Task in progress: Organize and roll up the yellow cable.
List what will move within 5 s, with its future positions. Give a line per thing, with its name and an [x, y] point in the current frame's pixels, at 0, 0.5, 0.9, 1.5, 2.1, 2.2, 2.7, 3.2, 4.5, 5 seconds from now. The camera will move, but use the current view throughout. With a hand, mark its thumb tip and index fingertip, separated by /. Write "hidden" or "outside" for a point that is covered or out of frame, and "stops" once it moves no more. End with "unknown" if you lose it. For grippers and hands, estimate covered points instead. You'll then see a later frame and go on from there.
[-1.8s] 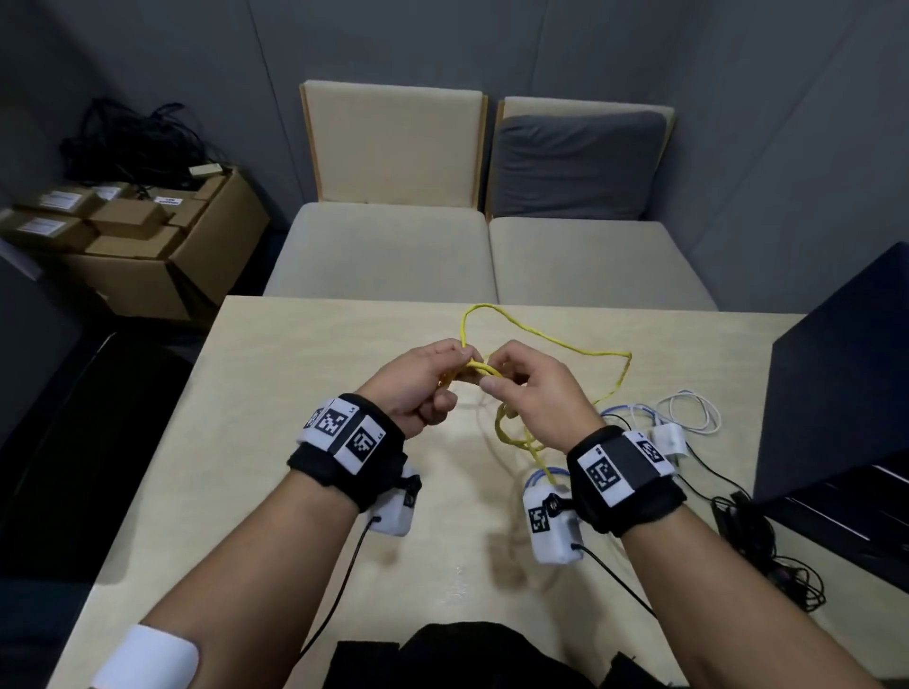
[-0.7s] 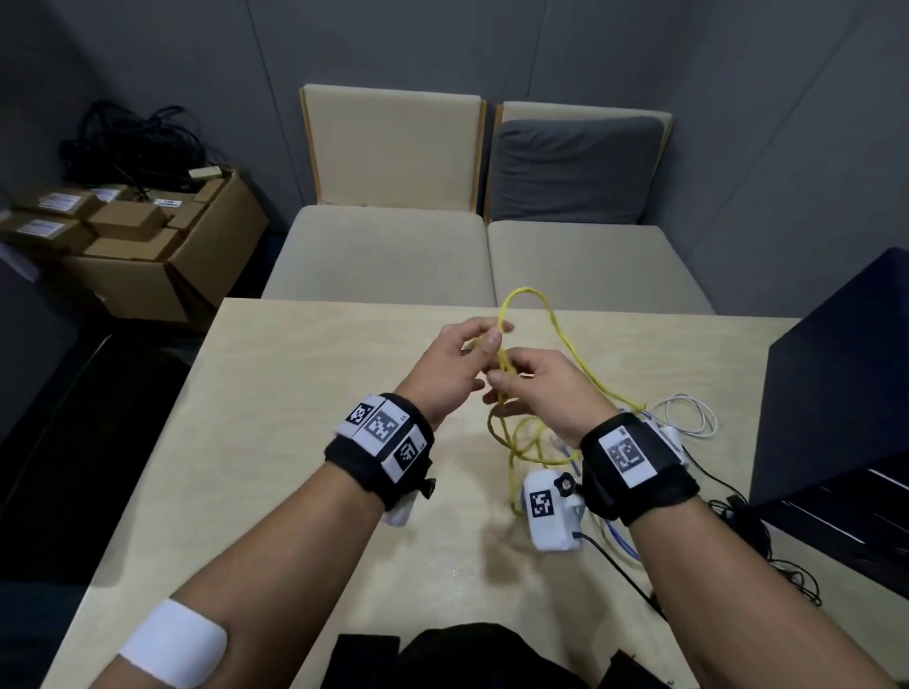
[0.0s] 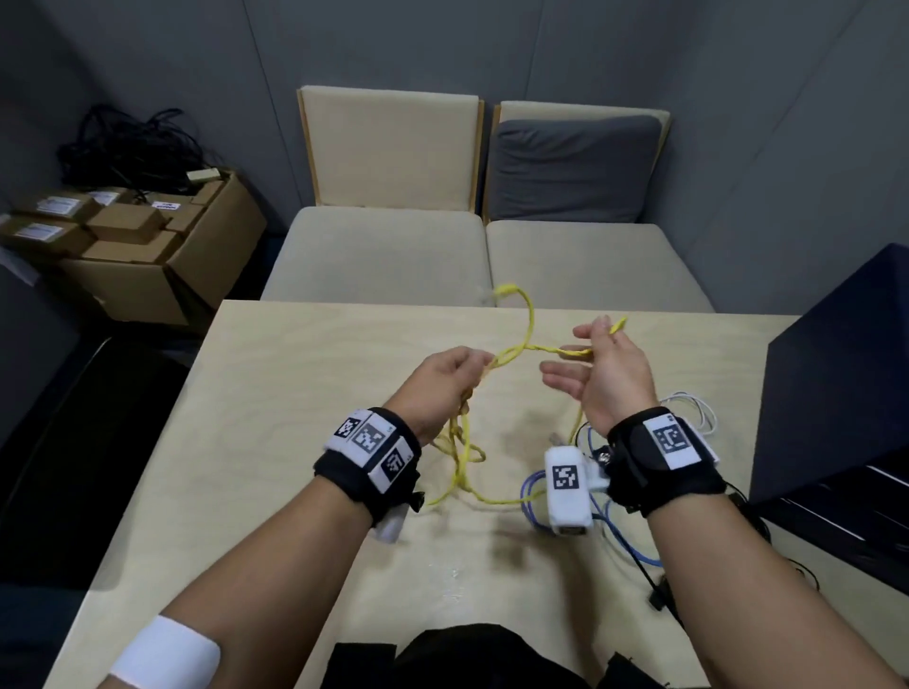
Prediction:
yellow ethernet cable: [497, 362] [505, 364] [508, 388] [585, 311] [514, 367] [509, 374] [502, 384] [517, 385] [452, 454] [471, 487]
left hand: [479, 355]/[495, 358] [499, 376]/[517, 339] [468, 359]/[486, 337] [371, 358]/[367, 355] [459, 377]/[420, 332] [499, 381]/[477, 343] [402, 341]/[413, 373] [471, 300]/[474, 337] [520, 336]/[519, 312] [572, 382]/[575, 352]
right hand: [595, 316]/[572, 337] [493, 367]/[504, 369] [569, 324]/[567, 332] [746, 320]/[747, 313] [659, 335]/[666, 329] [665, 312]/[667, 313] [769, 314]/[782, 308] [534, 352]/[538, 356] [594, 277]/[585, 291] [570, 301]/[590, 325]

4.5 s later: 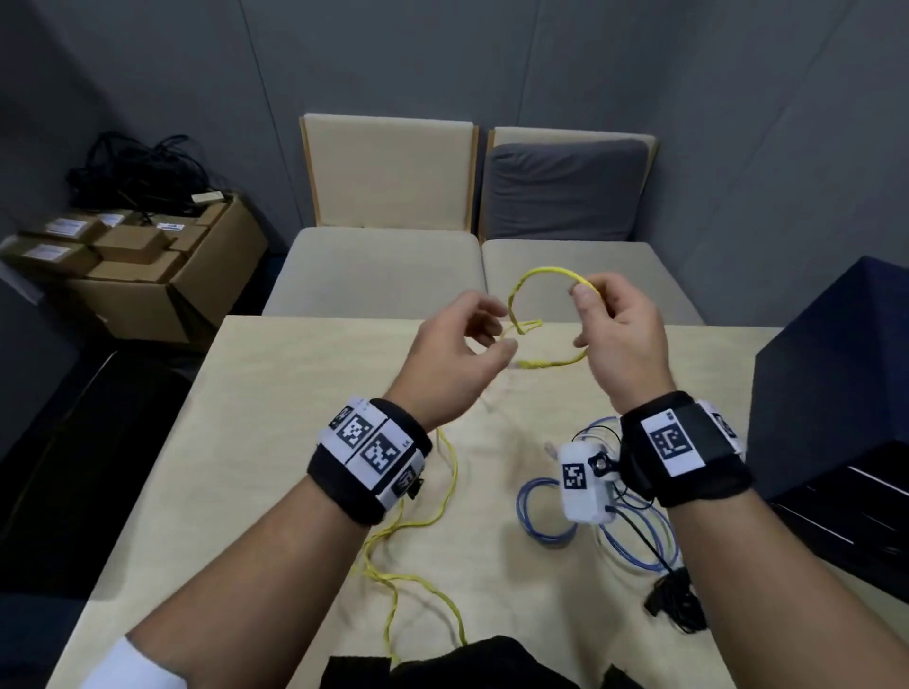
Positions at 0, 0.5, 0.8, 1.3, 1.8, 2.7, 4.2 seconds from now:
yellow ethernet cable: [447, 455] [464, 483] [553, 383] [623, 441] [572, 369] [542, 403] [575, 366]
left hand: [510, 340]/[509, 319] [558, 382]/[561, 353] [602, 380]/[598, 362] [579, 367]/[595, 387] [486, 350]/[506, 328] [427, 299]/[414, 273] [566, 366]/[583, 410]
right hand: [578, 285]/[570, 298] [555, 307]/[574, 329] [557, 304]/[583, 330] [602, 365]/[605, 325] [559, 396]/[560, 383] [564, 418]/[578, 432] [612, 277]/[623, 282]

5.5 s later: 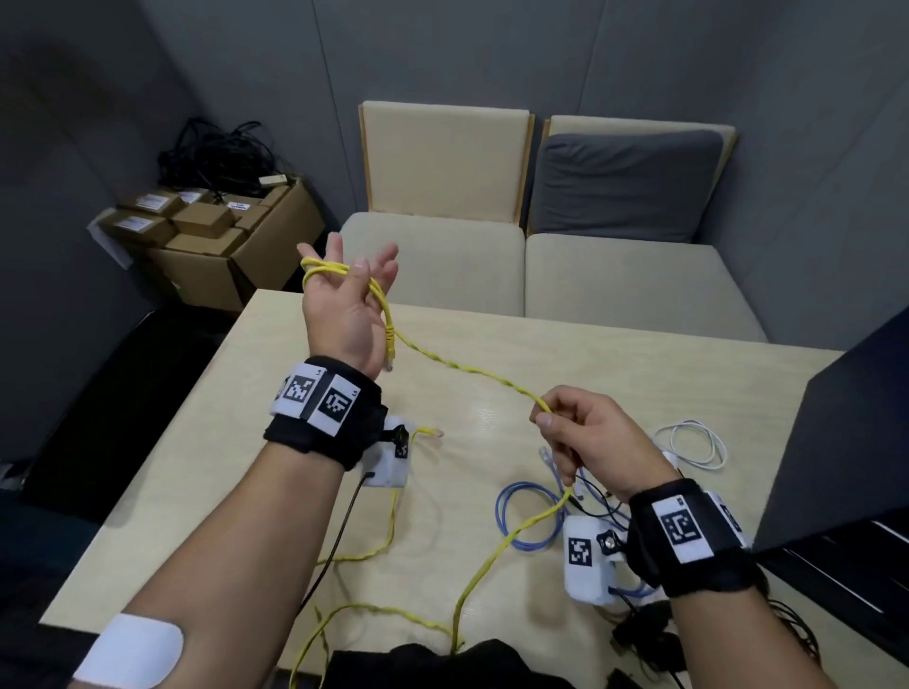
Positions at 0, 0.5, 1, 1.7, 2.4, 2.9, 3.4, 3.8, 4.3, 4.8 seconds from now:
yellow ethernet cable: [483, 375] [487, 336] [503, 342] [440, 334] [393, 300] [494, 361] [460, 332] [432, 323] [368, 295] [444, 344]
left hand: [357, 263]/[300, 251] [460, 323]/[464, 287] [511, 346]/[539, 382] [435, 268]/[439, 242] [423, 306]/[375, 248] [491, 344]/[502, 416] [498, 333]/[521, 286] [433, 269]/[404, 238] [392, 283]/[319, 254] [476, 349]/[462, 385]
right hand: [535, 416]/[532, 422] [564, 312]/[551, 296] [568, 269]/[570, 286] [490, 400]/[494, 384] [524, 379]/[518, 374] [576, 273]/[590, 285] [542, 307]/[533, 329] [484, 411]/[494, 425] [491, 444]/[518, 460] [534, 351]/[547, 351]

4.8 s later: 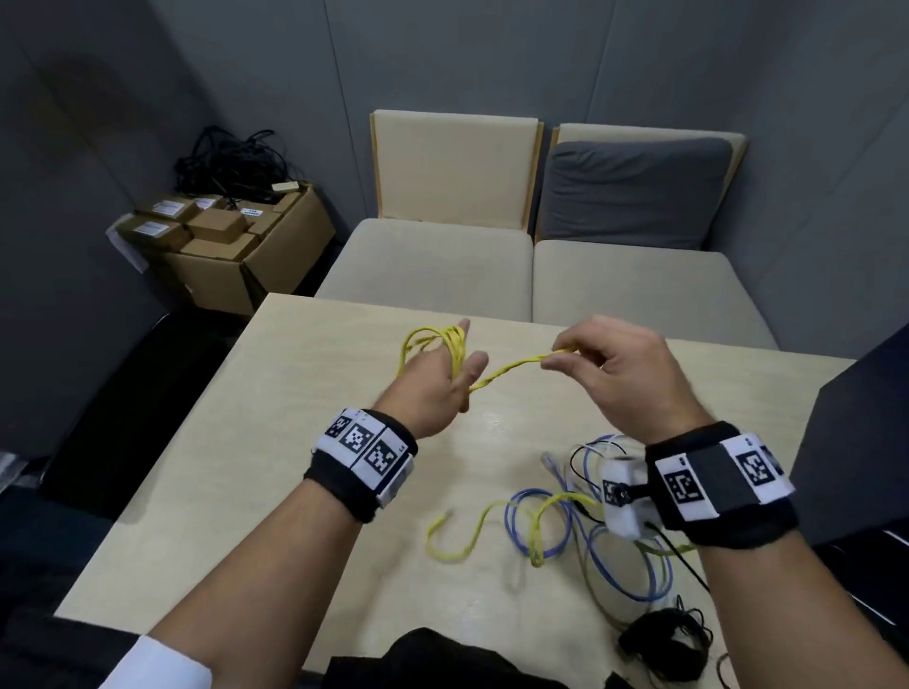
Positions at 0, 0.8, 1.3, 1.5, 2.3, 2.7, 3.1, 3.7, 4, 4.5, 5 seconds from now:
yellow ethernet cable: [452, 347] [458, 355] [423, 325] [398, 294] [415, 314] [404, 341] [359, 299] [432, 348] [454, 382] [426, 369] [416, 358]
left hand: [482, 352]/[469, 388] [492, 306]/[510, 262] [439, 295]/[391, 261] [430, 284]/[376, 244] [449, 325]/[470, 301] [396, 263]/[418, 244] [315, 245]/[332, 223] [465, 364]/[458, 326] [478, 417]/[498, 417] [436, 313]/[440, 330] [413, 312]/[407, 287]
right hand: [540, 355]/[552, 355] [510, 350]/[520, 375] [501, 416]/[491, 422] [499, 397]/[490, 393] [647, 290]/[640, 301] [527, 397]/[531, 411] [541, 405]/[539, 384] [546, 344]/[540, 328] [538, 346]/[541, 337] [515, 388]/[514, 366] [507, 418]/[502, 405]

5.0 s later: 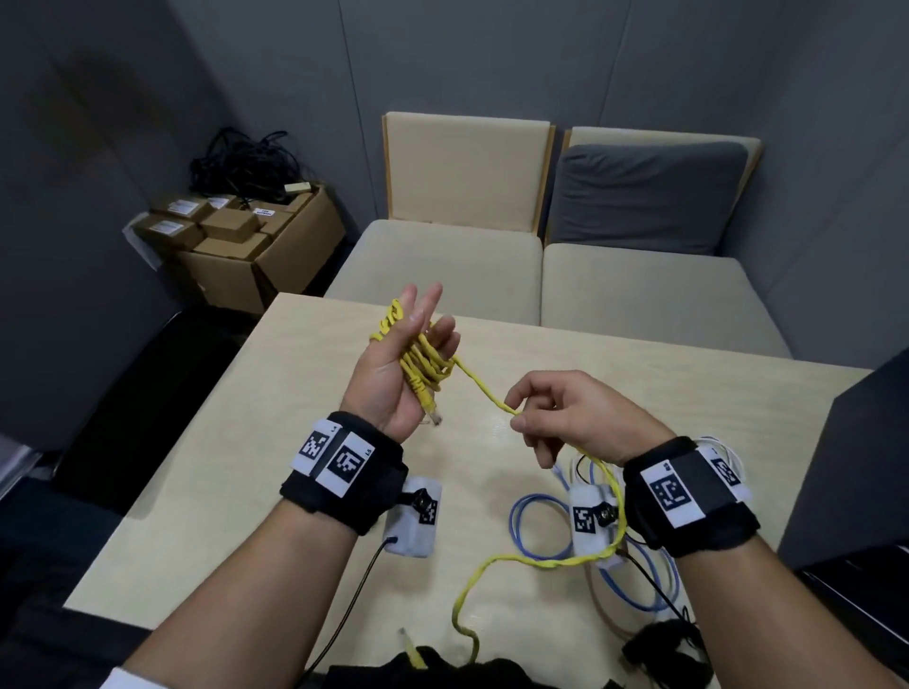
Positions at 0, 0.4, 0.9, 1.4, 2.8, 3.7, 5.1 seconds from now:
yellow ethernet cable: [423, 361] [417, 350] [432, 336] [423, 320] [420, 322] [437, 368] [495, 428]
left hand: [421, 315]/[416, 290] [397, 331]/[424, 257] [456, 343]/[482, 274] [437, 276]/[449, 224] [465, 327]/[454, 311] [437, 319]/[457, 304] [498, 361]/[526, 428]
right hand: [514, 422]/[509, 409] [594, 351]/[597, 360] [540, 372]/[550, 334] [482, 395]/[481, 376] [507, 357]/[494, 355] [500, 408]/[511, 418] [533, 409]/[513, 401]

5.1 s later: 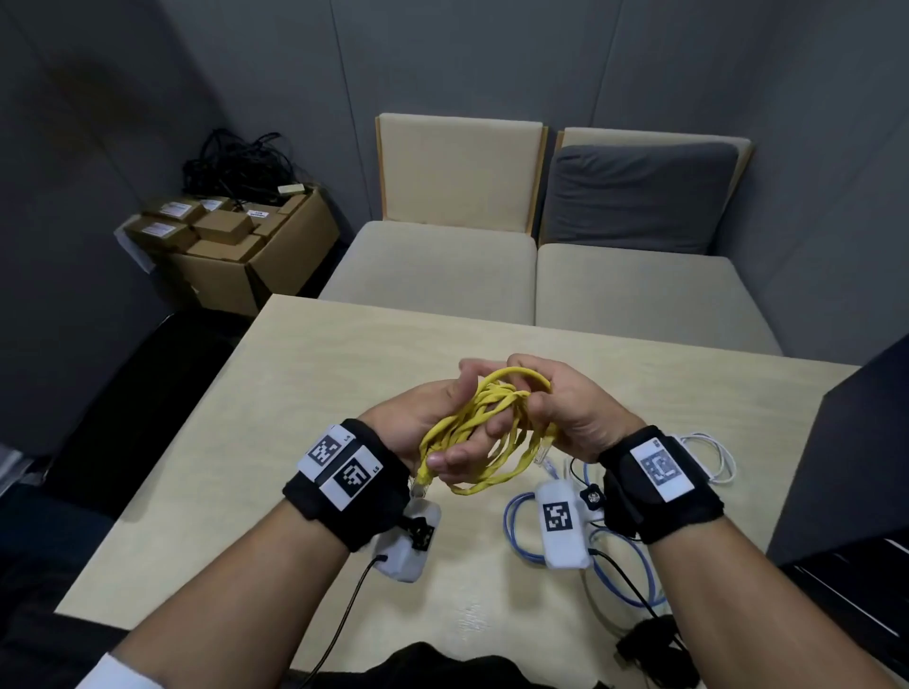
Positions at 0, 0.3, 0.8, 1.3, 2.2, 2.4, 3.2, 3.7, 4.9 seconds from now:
yellow ethernet cable: [486, 426] [491, 422] [501, 424] [514, 437] [508, 435] [493, 438] [507, 414] [507, 402] [500, 367]
left hand: [488, 359]/[516, 426] [480, 358]/[500, 399] [491, 395]/[494, 397] [526, 413]/[508, 414] [508, 408]/[507, 409] [500, 423]/[492, 419] [503, 393]/[511, 393] [509, 394]/[519, 385] [478, 373]/[486, 376]
right hand: [523, 407]/[505, 399] [491, 390]/[546, 389] [508, 376]/[543, 402] [512, 349]/[528, 372] [508, 375]/[547, 398] [536, 378]/[555, 401] [538, 381]/[540, 403] [505, 395]/[484, 384] [494, 399]/[490, 406]

